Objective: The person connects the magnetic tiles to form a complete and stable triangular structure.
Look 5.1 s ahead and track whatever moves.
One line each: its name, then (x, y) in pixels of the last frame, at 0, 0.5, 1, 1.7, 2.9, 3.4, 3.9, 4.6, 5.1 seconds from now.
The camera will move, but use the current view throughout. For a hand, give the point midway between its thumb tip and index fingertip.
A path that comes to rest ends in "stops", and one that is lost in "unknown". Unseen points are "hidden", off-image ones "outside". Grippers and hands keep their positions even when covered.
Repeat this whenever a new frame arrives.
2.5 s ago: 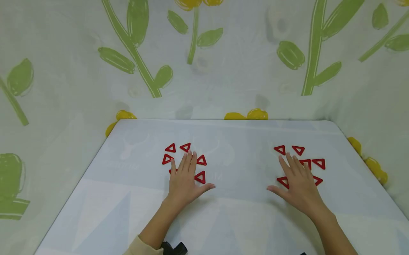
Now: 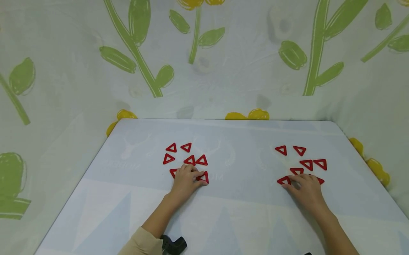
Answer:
red triangular magnetic tile: (204, 178) (205, 177) (208, 177) (214, 177) (223, 175) (228, 174) (231, 173) stops
red triangular magnetic tile: (285, 181) (282, 182) (275, 181) (268, 179) (256, 176) (249, 175) (243, 173) stops
left hand: (204, 179) (206, 179) (209, 178) (215, 178) (224, 176) (229, 175) (232, 174) stops
right hand: (287, 183) (283, 183) (276, 183) (267, 181) (255, 178) (248, 175) (242, 174) (242, 173) (253, 178)

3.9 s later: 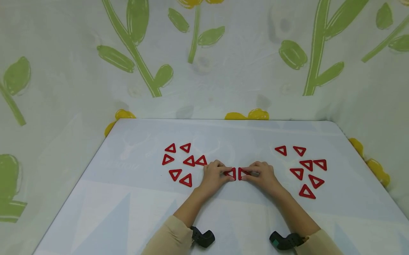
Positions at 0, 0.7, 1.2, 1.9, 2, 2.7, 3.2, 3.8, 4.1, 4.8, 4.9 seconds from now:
red triangular magnetic tile: (307, 192) (307, 192) (307, 192) (307, 192) (307, 192) (307, 192) (304, 193) (292, 193) (287, 191) (273, 187) (270, 187)
right hand: (242, 174) (242, 174) (253, 179) (281, 184) (287, 184) (308, 193) (306, 196) (293, 194) (287, 193) (273, 189) (270, 188)

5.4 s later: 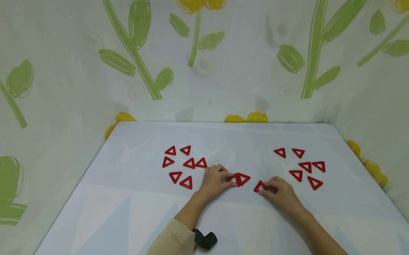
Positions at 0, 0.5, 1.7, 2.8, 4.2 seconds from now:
red triangular magnetic tile: (260, 188) (253, 187) (249, 185) (249, 188) (249, 189)
red triangular magnetic tile: (297, 175) (297, 175) (297, 175) (297, 175) (281, 175)
right hand: (260, 190) (251, 190) (263, 180) (299, 177) (283, 178)

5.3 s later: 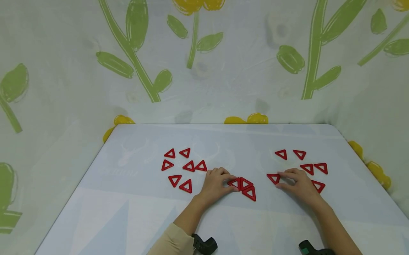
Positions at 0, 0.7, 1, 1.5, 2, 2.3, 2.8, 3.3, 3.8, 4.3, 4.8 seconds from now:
red triangular magnetic tile: (274, 178) (263, 179) (258, 178) (252, 177) stops
right hand: (277, 180) (266, 180) (262, 180) (256, 179) (255, 180) (255, 180) (255, 180) (256, 181) (256, 181) (254, 179) (252, 181)

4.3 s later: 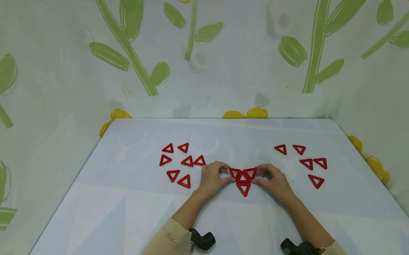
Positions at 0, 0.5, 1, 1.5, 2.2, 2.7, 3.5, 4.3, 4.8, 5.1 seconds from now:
red triangular magnetic tile: (236, 174) (238, 175) (239, 174) (240, 175) (241, 176) (241, 184) (242, 183) stops
red triangular magnetic tile: (243, 188) (243, 189) (244, 189) (243, 188) (246, 188) (250, 188) (252, 185) (252, 182) (250, 180) (248, 180)
red triangular magnetic tile: (250, 174) (249, 174) (247, 175) (245, 175) (246, 175) (243, 180) (242, 178) stops
left hand: (231, 174) (234, 175) (235, 176) (240, 177) (238, 173) (239, 180) stops
right hand: (253, 175) (251, 177) (250, 179) (248, 181) (247, 181) (247, 187) (252, 186) (253, 184) (251, 182) (248, 182)

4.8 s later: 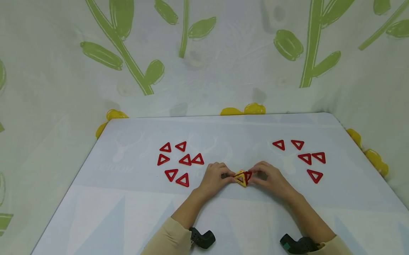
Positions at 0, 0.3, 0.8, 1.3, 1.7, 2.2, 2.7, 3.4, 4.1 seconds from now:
red triangular magnetic tile: (240, 178) (241, 178) (239, 175) (238, 167) (237, 158) (234, 147) (232, 137) (228, 135) (228, 135)
red triangular magnetic tile: (242, 179) (242, 179) (240, 176) (239, 169) (238, 160) (236, 149) (233, 139) (230, 136) (230, 136)
red triangular magnetic tile: (248, 177) (246, 177) (243, 173) (241, 167) (239, 158) (237, 148) (234, 138) (230, 136) (230, 136)
red triangular magnetic tile: (240, 174) (241, 173) (239, 171) (238, 164) (239, 156) (238, 145) (234, 136) (231, 134) (231, 134)
left hand: (235, 179) (235, 179) (234, 179) (233, 172) (233, 163) (230, 151) (226, 141) (222, 140) (211, 151)
right hand: (249, 179) (246, 179) (245, 178) (243, 172) (242, 163) (240, 151) (236, 140) (235, 139) (253, 143)

